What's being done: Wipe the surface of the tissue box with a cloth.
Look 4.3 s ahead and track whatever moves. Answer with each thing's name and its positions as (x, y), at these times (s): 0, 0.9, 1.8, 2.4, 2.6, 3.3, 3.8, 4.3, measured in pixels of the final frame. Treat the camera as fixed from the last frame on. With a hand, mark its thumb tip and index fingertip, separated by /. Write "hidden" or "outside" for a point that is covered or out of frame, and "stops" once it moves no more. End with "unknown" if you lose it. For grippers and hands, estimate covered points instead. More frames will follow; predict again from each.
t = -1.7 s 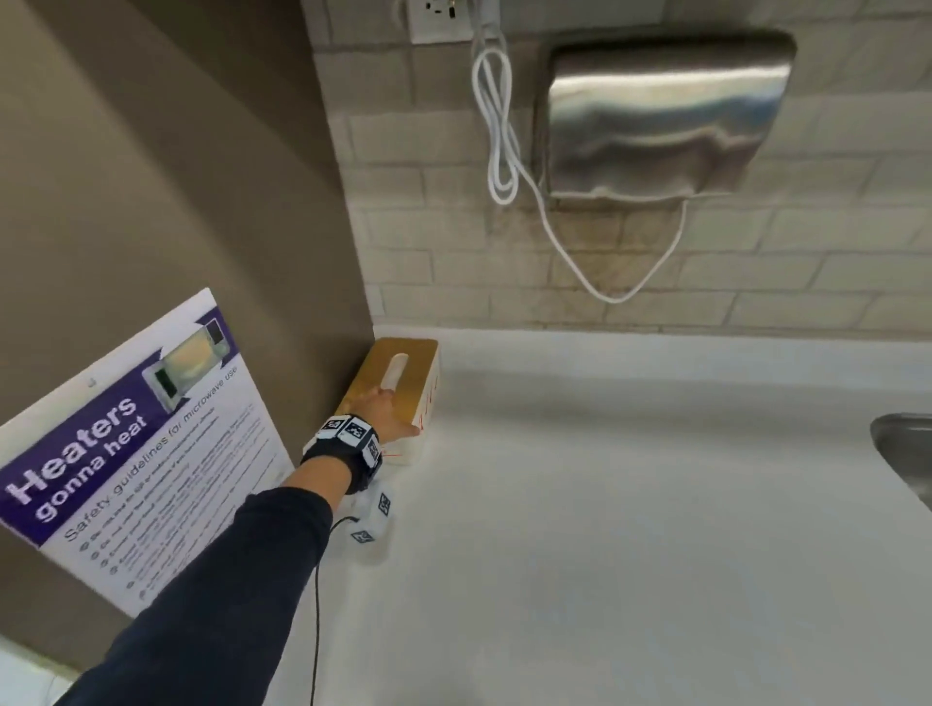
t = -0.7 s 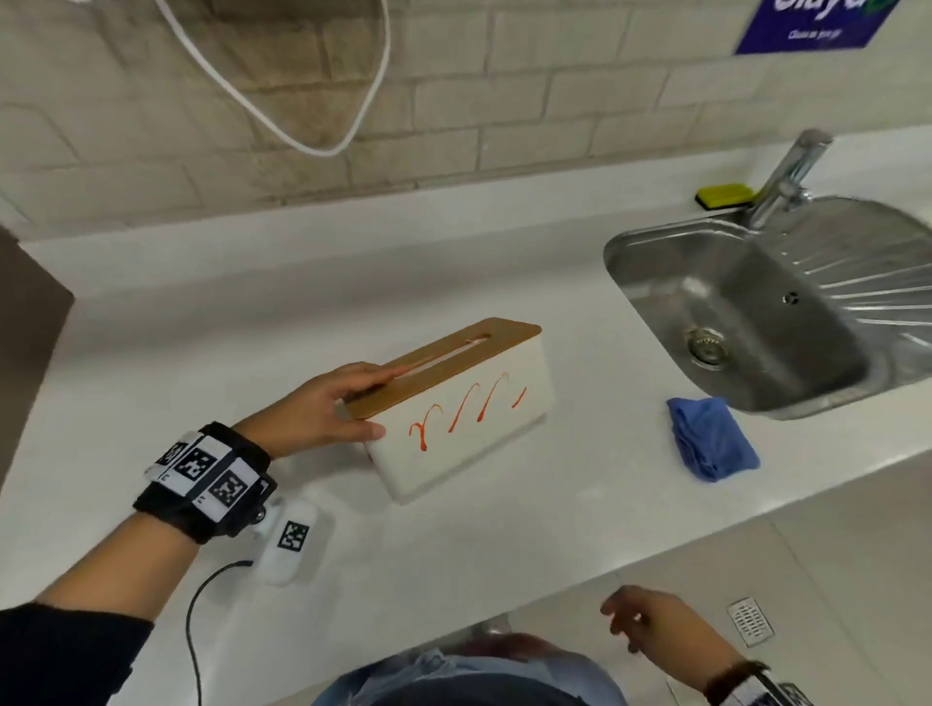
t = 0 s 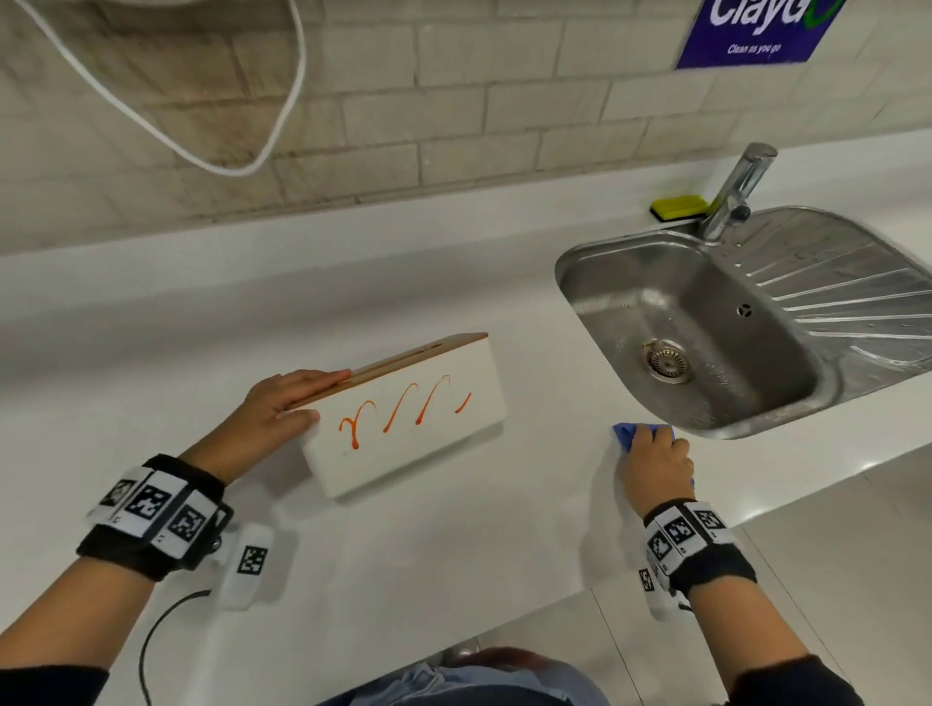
white tissue box with wooden lid: (403, 413) (369, 428) (369, 429) (368, 432) (384, 415) (372, 426) (277, 450) (241, 441)
blue cloth: (631, 435) (392, 392) (364, 401) (398, 404) (328, 415) (486, 391) (477, 442) (452, 466)
left hand: (324, 408)/(355, 376) (302, 389)/(330, 383) (303, 389)/(329, 381) (300, 390)/(330, 383) (301, 390)/(329, 388) (302, 395)/(333, 385) (204, 514)/(237, 417) (340, 493)/(305, 435)
right hand: (642, 472)/(647, 448) (402, 444)/(370, 401) (343, 450)/(345, 415) (405, 431)/(386, 410) (339, 445)/(315, 425) (511, 416)/(479, 407) (505, 408)/(479, 407) (457, 468)/(483, 424)

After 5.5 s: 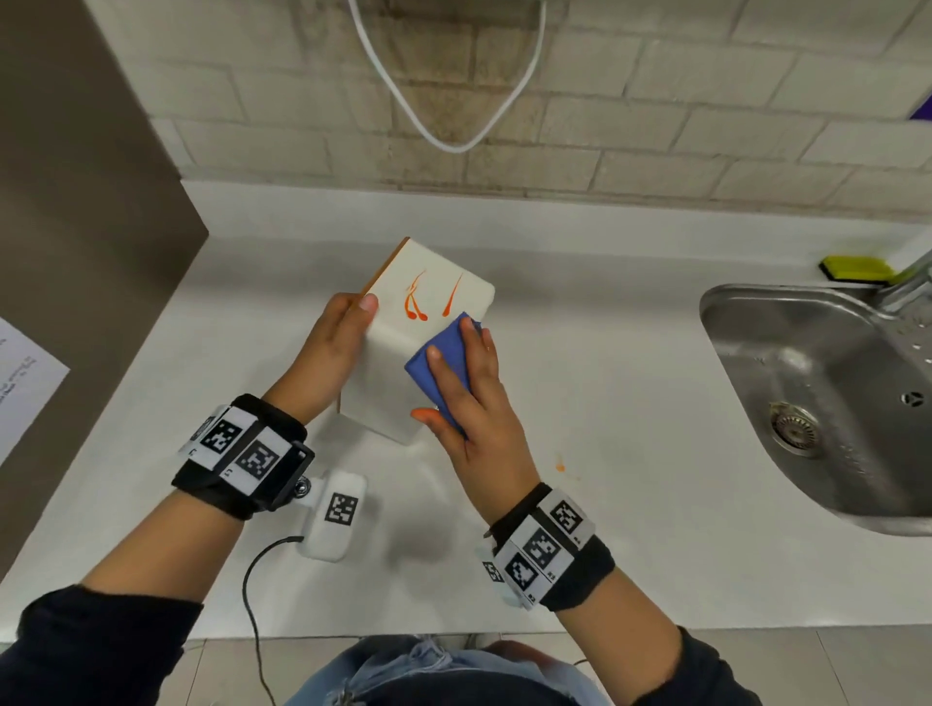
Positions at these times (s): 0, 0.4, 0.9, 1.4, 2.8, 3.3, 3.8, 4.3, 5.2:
white tissue box with wooden lid: (408, 339) (409, 344) (426, 366) (438, 355) (435, 390) (378, 365) (374, 371) (426, 393) (423, 377)
blue cloth: (438, 367) (503, 380) (463, 288) (438, 379) (595, 435) (538, 449) (499, 466) (435, 381) (376, 410)
left hand: (369, 293)/(381, 298) (356, 296)/(372, 302) (402, 310)/(415, 321) (400, 302)/(424, 319) (428, 482)/(441, 418) (431, 436)/(377, 376) (409, 433)/(363, 398) (355, 397)/(375, 374) (341, 380)/(371, 365)
right hand: (423, 402)/(432, 344) (519, 399)/(498, 356) (474, 290)/(468, 262) (425, 413)/(409, 387) (632, 396)/(612, 404) (553, 446)/(547, 404) (500, 493)/(491, 452) (450, 405)/(441, 367) (396, 433)/(375, 408)

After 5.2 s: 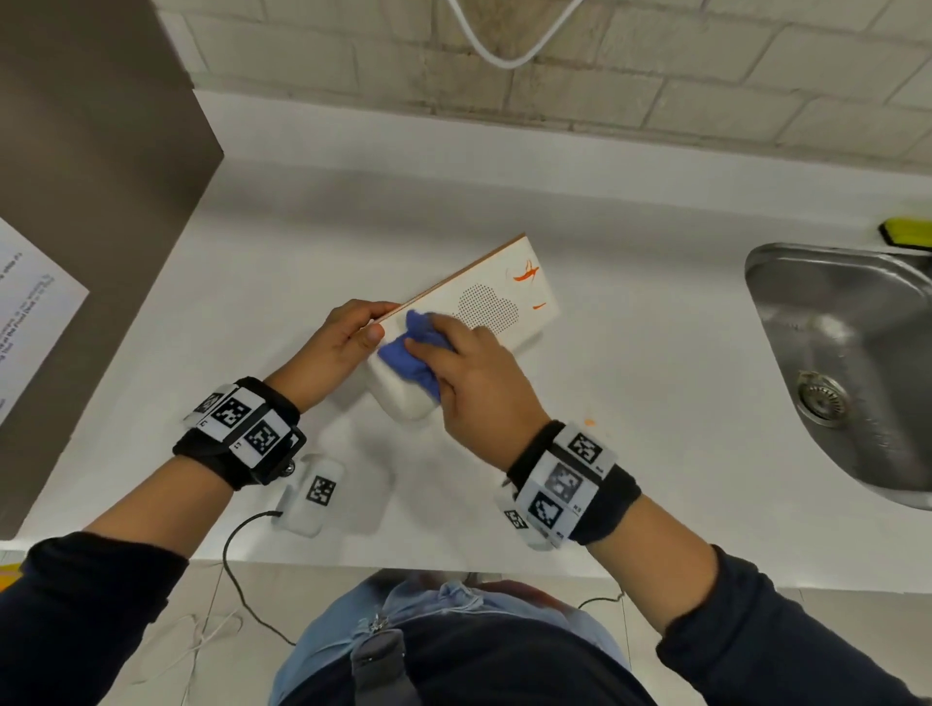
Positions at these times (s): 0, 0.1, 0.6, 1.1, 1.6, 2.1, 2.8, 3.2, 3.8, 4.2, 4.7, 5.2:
white tissue box with wooden lid: (463, 320) (463, 322) (455, 322) (454, 324) (418, 354) (414, 351) (418, 341) (414, 347) (401, 341) (412, 330) (427, 371) (400, 343)
blue cloth: (412, 352) (405, 395) (408, 402) (427, 360) (571, 351) (500, 279) (538, 364) (496, 300) (462, 282) (381, 385) (564, 316) (556, 357)
left hand: (380, 317)/(407, 305) (378, 318)/(404, 304) (370, 321)/(391, 301) (371, 325)/(392, 306) (347, 349)/(370, 320) (366, 318)/(395, 294) (363, 305)/(399, 285) (367, 308)/(403, 292) (356, 303)/(382, 283) (351, 286)/(383, 287) (381, 381)/(398, 316) (436, 431)/(427, 348)
right hand: (432, 377)/(410, 350) (429, 415)/(397, 400) (441, 415)/(402, 415) (452, 355)/(427, 351) (585, 335)/(563, 333) (500, 299)/(488, 269) (567, 363)/(531, 356) (521, 288)/(510, 261) (460, 318)/(475, 261) (420, 402)/(362, 396) (588, 292)/(579, 275) (588, 331)/(580, 310)

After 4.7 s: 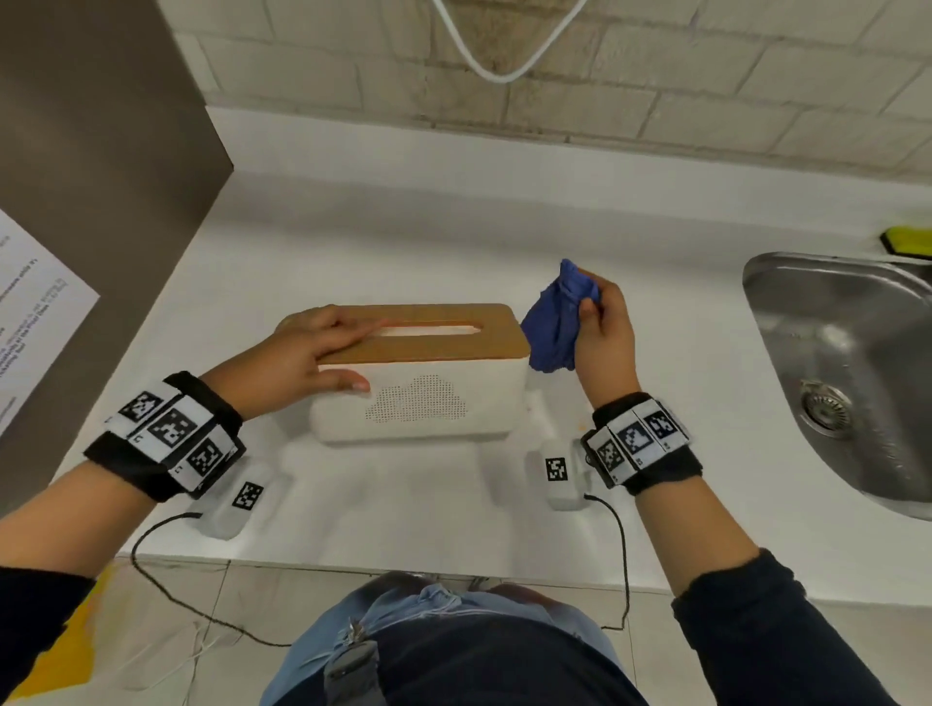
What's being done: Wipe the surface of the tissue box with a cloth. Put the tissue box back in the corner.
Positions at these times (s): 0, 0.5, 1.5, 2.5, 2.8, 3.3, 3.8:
white tissue box with wooden lid: (419, 373) (393, 345) (351, 312) (363, 301) (379, 349) (355, 336) (351, 327)
blue cloth: (555, 320) (547, 360) (374, 243) (501, 319) (531, 336) (528, 383) (568, 409)
left hand: (373, 380)/(392, 319) (427, 430)/(420, 351) (310, 247)/(339, 256) (309, 243)/(342, 255) (363, 365)/(382, 322) (307, 417)/(348, 367) (392, 397)/(323, 326)
right hand: (579, 297)/(570, 280) (579, 335)/(571, 315) (393, 292)/(368, 245) (521, 273)/(488, 269) (556, 296)/(536, 279) (553, 347)/(534, 333) (596, 377)/(583, 367)

